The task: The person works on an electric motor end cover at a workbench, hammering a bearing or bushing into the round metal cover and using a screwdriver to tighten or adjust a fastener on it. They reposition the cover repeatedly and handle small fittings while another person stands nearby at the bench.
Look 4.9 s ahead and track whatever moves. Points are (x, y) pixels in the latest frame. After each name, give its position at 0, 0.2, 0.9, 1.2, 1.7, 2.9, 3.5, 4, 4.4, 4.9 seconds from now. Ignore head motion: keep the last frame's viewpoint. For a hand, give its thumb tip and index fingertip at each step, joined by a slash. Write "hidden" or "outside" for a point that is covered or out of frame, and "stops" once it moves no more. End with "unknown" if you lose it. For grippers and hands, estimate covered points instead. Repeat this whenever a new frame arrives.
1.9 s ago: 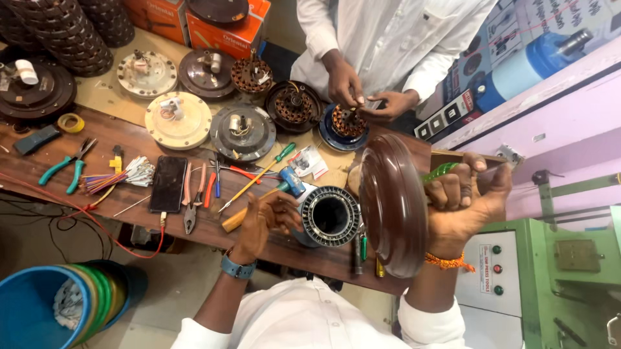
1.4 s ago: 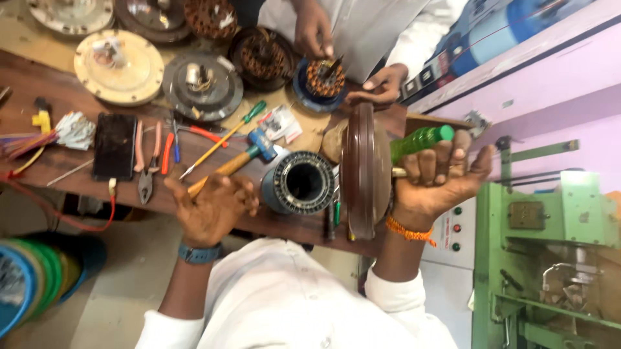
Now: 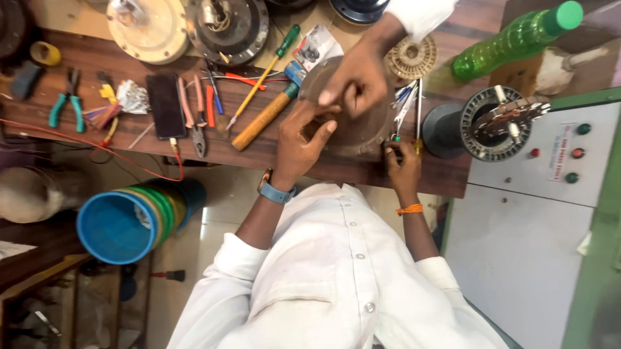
brown round fan motor housing: (344, 107) hidden hidden hidden hidden (567, 147) (486, 325) (437, 345) (469, 181) (410, 122)
left hand: (336, 121)/(334, 108) (315, 103)/(313, 93) (291, 68)/(297, 66) (277, 28)/(284, 25) outside (460, 161)/(452, 148) (373, 237)/(381, 228) (361, 250)/(356, 220) (368, 125)/(352, 94) (375, 112)/(376, 89)
right hand: (386, 140)/(387, 135) (399, 138)/(397, 136) (421, 140)/(413, 139) (442, 137)/(430, 136) (443, 136)/(430, 134) (520, 215)/(485, 191) (463, 304)/(451, 267) (445, 239)/(426, 217) (452, 111)/(443, 91) (416, 94)/(406, 88)

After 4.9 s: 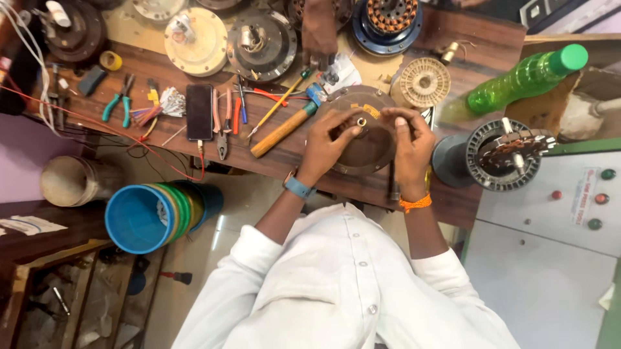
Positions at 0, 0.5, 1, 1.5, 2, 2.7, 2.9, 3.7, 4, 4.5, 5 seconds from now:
brown round fan motor housing: (360, 131) (347, 134) (350, 135) (359, 130) (362, 129) (376, 129) stops
left hand: (359, 131)/(360, 109) (351, 129)/(351, 123) (355, 135)/(353, 127) (358, 125)/(364, 115) (363, 119)/(367, 117) (379, 131)/(377, 119) (383, 126)/(376, 118) (382, 124)/(382, 117) (370, 123)/(372, 120) (374, 129)/(381, 115) (377, 121)/(384, 121)
right hand: (400, 117)/(391, 111) (390, 134)/(383, 128) (365, 128)/(365, 126) (366, 117)/(371, 121) (368, 121)/(375, 115) (409, 121)/(405, 120) (399, 129)/(396, 130) (410, 134)/(397, 139) (408, 138)/(396, 140) (409, 136)/(397, 136) (414, 134)/(398, 135)

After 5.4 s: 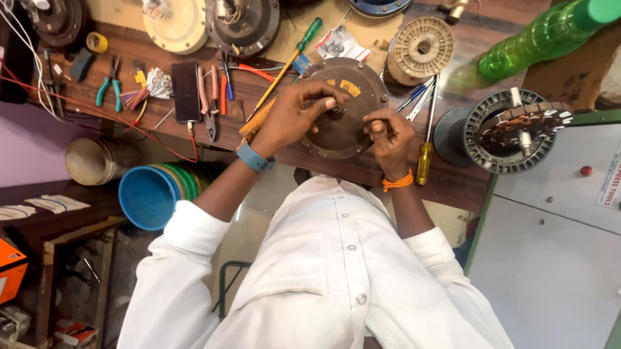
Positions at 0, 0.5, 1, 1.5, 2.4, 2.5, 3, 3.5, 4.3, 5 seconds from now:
brown round fan motor housing: (341, 108) (342, 106) (344, 104) (344, 103) (338, 105) (341, 105) (336, 103) (327, 107) (320, 108) (316, 114)
left hand: (335, 102)/(343, 97) (335, 103)/(340, 95) (336, 100)/(346, 78) (337, 98)/(346, 91) (334, 93)/(340, 87) (339, 92)/(346, 87) (336, 95)/(335, 82) (330, 89)/(336, 86) (323, 89)/(332, 88) (326, 102)/(332, 114)
right hand: (374, 119)/(366, 118) (376, 117)/(369, 118) (383, 118)/(372, 115) (384, 106)/(374, 111) (378, 93)/(368, 99) (381, 92)/(370, 98) (376, 81)/(364, 89) (363, 86)/(354, 92) (355, 87)/(345, 92) (355, 95)/(348, 104)

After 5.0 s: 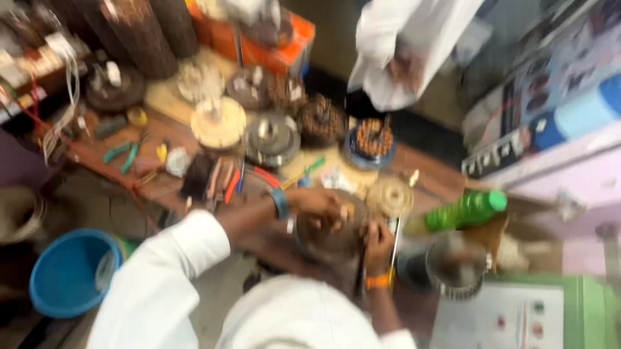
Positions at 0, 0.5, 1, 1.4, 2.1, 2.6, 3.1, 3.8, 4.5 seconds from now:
brown round fan motor housing: (331, 225) (334, 230) (335, 228) (337, 229) (338, 228) (339, 233) (329, 225) (329, 225) (296, 221)
blue-headed hammer with wooden handle: (299, 202) (299, 202) (299, 202) (299, 202) (299, 202) (299, 202) (299, 202) (251, 194) outside
left hand: (349, 217)/(347, 228) (349, 219)/(349, 231) (344, 221)/(344, 227) (341, 229)/(350, 221) (343, 228)/(346, 221) (342, 231)/(340, 223) (220, 214)/(216, 214) (244, 219)/(238, 209) (286, 233)/(308, 199)
right hand: (373, 217)/(362, 223) (374, 231)/(365, 234) (376, 231)/(365, 234) (372, 229)/(363, 234) (370, 229)/(362, 234) (370, 234)/(363, 238) (354, 259)/(349, 264) (266, 262)/(265, 260) (356, 322)/(363, 323)

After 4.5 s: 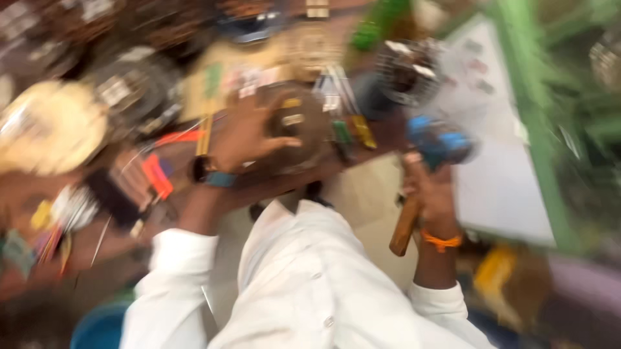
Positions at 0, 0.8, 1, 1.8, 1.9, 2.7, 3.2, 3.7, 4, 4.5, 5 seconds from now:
brown round fan motor housing: (283, 128) (390, 174) (475, 211) (552, 199) (557, 210) (561, 241) (586, 245) (584, 247) (586, 247) stops
blue-headed hammer with wooden handle: (420, 189) (551, 289) (593, 304) outside outside outside outside outside outside outside outside
left hand: (295, 146)/(285, 98) (444, 186)/(432, 142) (508, 215)/(506, 180) (589, 208)/(592, 178) (595, 219)/(598, 189) (596, 254)/(608, 234) outside outside outside outside outside
right hand: (407, 160)/(410, 156) (467, 247)/(457, 255) (497, 268)/(484, 273) (575, 249)/(584, 248) (587, 247)/(596, 245) (614, 319)/(610, 313) outside outside outside outside outside

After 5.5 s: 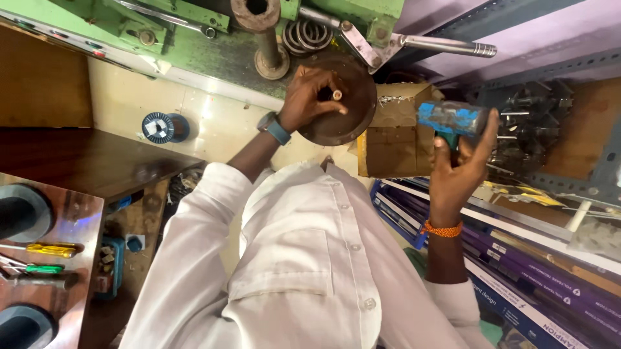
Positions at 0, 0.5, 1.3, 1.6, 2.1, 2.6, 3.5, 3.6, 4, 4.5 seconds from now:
brown round fan motor housing: (331, 101) (337, 97) (355, 84) (272, 132) outside outside outside outside outside outside
blue-headed hammer with wooden handle: (450, 136) (460, 149) (443, 146) (356, 150) (116, 274) outside outside stops
left hand: (351, 110)/(345, 87) (355, 104)/(343, 86) (361, 80)/(354, 63) (261, 143)/(254, 129) outside outside outside outside outside outside
right hand: (436, 139)/(496, 115) (447, 150)/(502, 135) (432, 156)/(471, 129) (346, 149)/(346, 114) (81, 268)/(57, 238) outside outside outside outside outside

